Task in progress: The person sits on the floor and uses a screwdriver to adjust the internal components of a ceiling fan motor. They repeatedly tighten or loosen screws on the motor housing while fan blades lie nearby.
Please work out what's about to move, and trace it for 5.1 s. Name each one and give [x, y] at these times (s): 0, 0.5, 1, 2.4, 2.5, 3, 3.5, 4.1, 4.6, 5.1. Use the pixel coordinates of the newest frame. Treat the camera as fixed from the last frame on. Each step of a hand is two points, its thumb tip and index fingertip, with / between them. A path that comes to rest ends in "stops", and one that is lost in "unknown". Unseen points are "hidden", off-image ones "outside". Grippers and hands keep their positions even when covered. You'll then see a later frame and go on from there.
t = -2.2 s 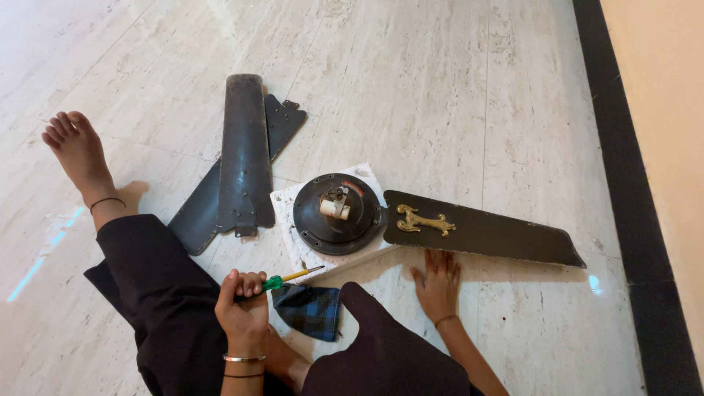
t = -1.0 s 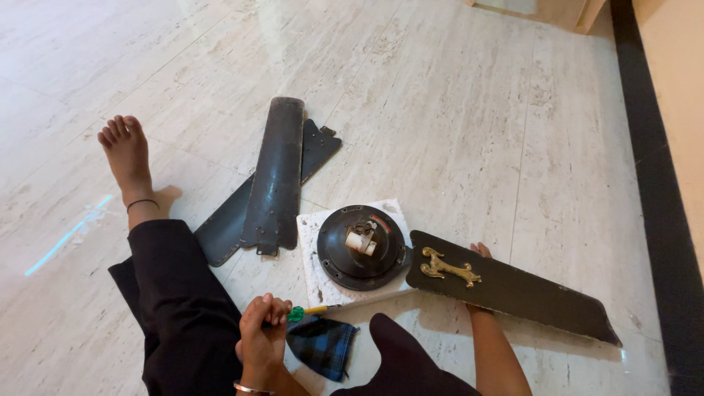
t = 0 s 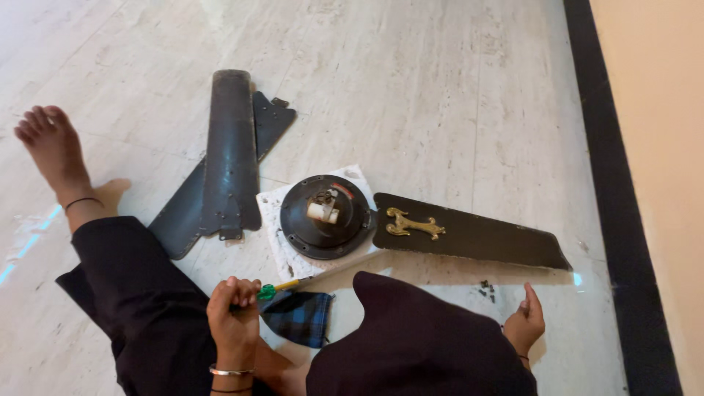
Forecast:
green-handled screwdriver: [272, 290] [273, 290] [276, 293] [282, 291] [282, 293] [282, 297] [283, 299] stops
left hand: [228, 282]/[231, 303] [231, 277]/[232, 298] [244, 276]/[243, 300] [245, 279]/[245, 300] [247, 279]/[249, 301] [250, 282]/[251, 303] [252, 283]/[252, 305] [256, 283]/[254, 306] stops
right hand: [523, 302]/[527, 287] [513, 316]/[512, 303] [544, 266]/[540, 257] [373, 210]/[368, 208] [372, 211]/[368, 209] [374, 211]/[371, 209] [368, 213]/[369, 209] [369, 213]/[369, 210] [375, 213]/[369, 204] [399, 205]/[405, 196]

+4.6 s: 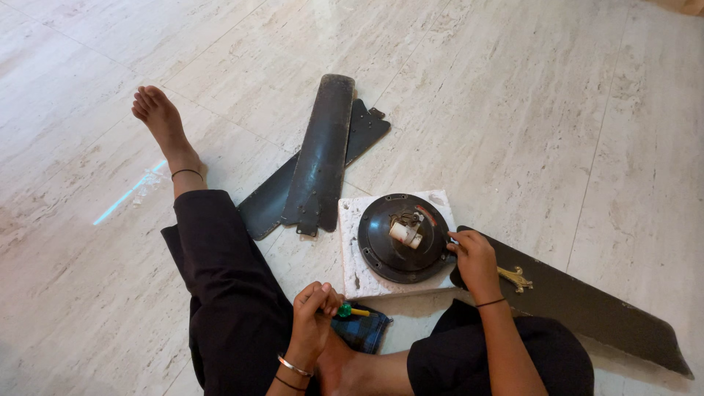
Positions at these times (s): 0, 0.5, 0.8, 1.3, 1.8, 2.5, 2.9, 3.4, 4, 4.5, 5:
green-handled screwdriver: [348, 310] [349, 311] [348, 311] [371, 316] [371, 324] [365, 312] [400, 299] [534, 257] [505, 234] [440, 228] [451, 218]
left hand: [326, 285]/[321, 306] [326, 286]/[321, 307] [327, 287]/[321, 308] [360, 286]/[352, 304] [366, 287]/[370, 288] [347, 287]/[352, 282] [358, 277]/[381, 269] [456, 277]/[455, 271] [461, 278]/[465, 272] [452, 313]/[454, 311] [397, 339]/[399, 333]
right hand: [454, 244]/[450, 233] [482, 242]/[489, 233] [485, 244]/[491, 240] [482, 245]/[487, 242] [413, 317]/[434, 325] [407, 298]/[418, 305] [414, 314]/[408, 299] [516, 263]/[510, 258] [497, 248]/[496, 239] [442, 243]/[450, 235] [452, 234]/[454, 230]

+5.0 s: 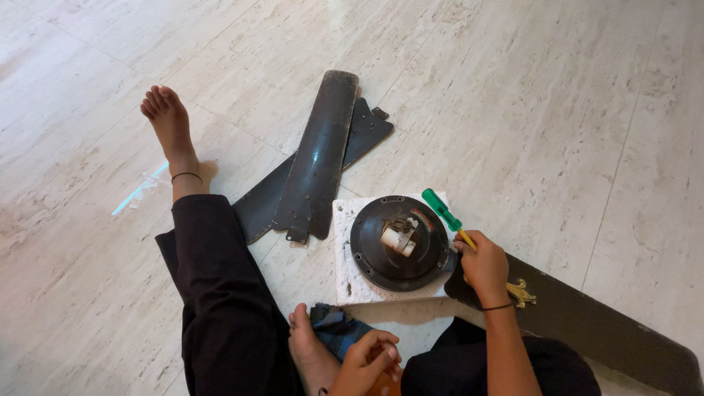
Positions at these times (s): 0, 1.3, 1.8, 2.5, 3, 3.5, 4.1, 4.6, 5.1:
green-handled screwdriver: [455, 225] [444, 241] [443, 239] [486, 221] [488, 234] [488, 235] [485, 243] stops
right hand: [456, 243]/[459, 238] [443, 252]/[452, 254] [440, 252]/[451, 248] [484, 236]/[475, 232] [472, 238]/[467, 234] [470, 239]/[468, 235] [466, 246]/[469, 242] stops

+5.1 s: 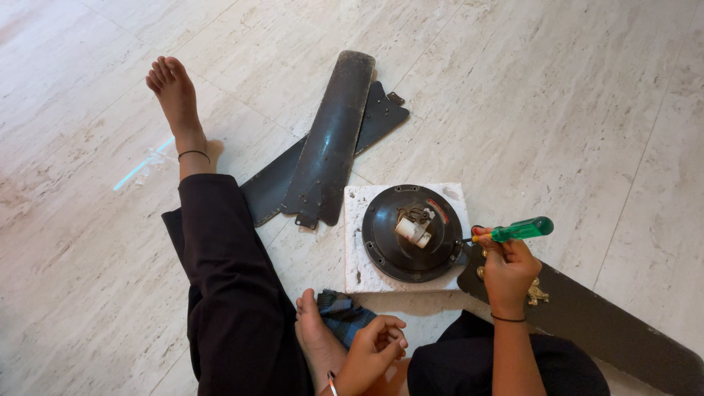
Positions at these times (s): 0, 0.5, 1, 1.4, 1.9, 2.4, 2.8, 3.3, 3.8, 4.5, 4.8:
left hand: [402, 343]/[404, 326] [406, 338]/[407, 323] [464, 254]/[465, 228] [457, 244]/[439, 211] [460, 244]/[446, 208] [459, 242]/[446, 208] [461, 241]/[446, 208] [456, 243]/[448, 210] [457, 242]/[447, 210] [457, 246]/[452, 216] [439, 272]/[444, 255]

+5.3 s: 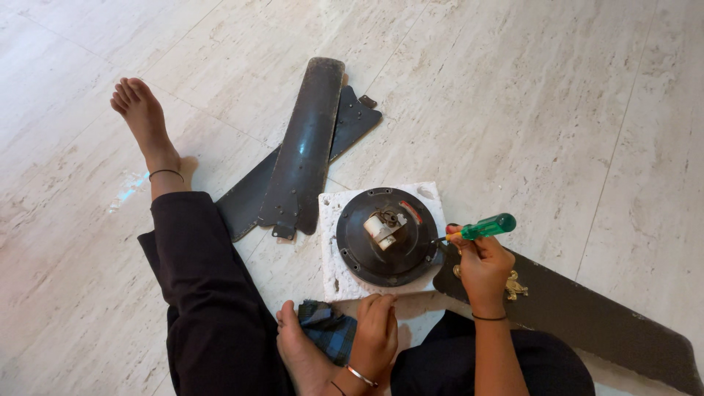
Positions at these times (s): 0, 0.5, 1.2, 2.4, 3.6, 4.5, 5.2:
left hand: [393, 312]/[395, 296] [397, 315]/[399, 298] [441, 248]/[438, 231] [432, 243]/[429, 200] stops

